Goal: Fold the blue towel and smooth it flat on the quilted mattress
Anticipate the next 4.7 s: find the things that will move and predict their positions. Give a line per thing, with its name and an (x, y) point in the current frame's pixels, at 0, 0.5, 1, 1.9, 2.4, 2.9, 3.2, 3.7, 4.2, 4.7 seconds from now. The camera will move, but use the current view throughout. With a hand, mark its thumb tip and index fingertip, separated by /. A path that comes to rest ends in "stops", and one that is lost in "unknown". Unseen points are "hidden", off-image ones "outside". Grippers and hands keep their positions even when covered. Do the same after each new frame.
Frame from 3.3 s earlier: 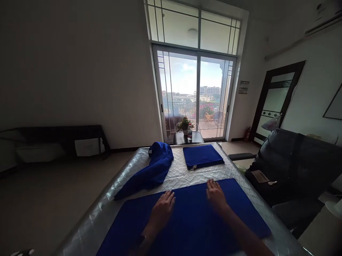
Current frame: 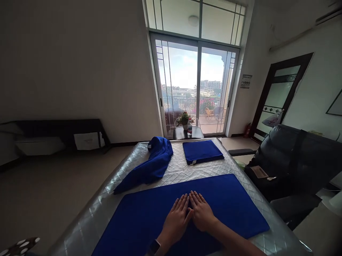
right hand: (189, 209)/(186, 193) (237, 205)/(237, 192) (209, 192)/(207, 182) (209, 183)/(210, 177) unknown

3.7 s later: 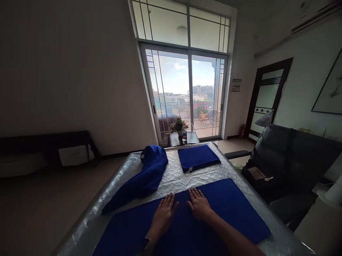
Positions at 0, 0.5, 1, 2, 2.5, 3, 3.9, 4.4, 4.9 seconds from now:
left hand: (176, 207)/(178, 197) (124, 217)/(120, 211) (125, 215)/(126, 206) (166, 209)/(167, 200) (124, 218)/(125, 211) (161, 207)/(157, 197) (166, 210)/(164, 199) (127, 215)/(120, 210) (170, 213)/(167, 199)

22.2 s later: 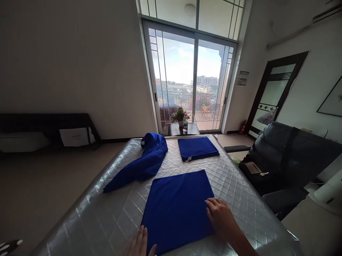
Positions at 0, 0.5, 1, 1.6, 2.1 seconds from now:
left hand: (156, 239)/(153, 219) (197, 211)/(194, 196) (156, 223)/(154, 208) (196, 182)/(192, 175) (161, 186)/(153, 181)
right hand: (209, 209)/(204, 203) (204, 207)/(204, 193) (200, 190)/(201, 180) (198, 180)/(200, 172) (198, 177)/(200, 170)

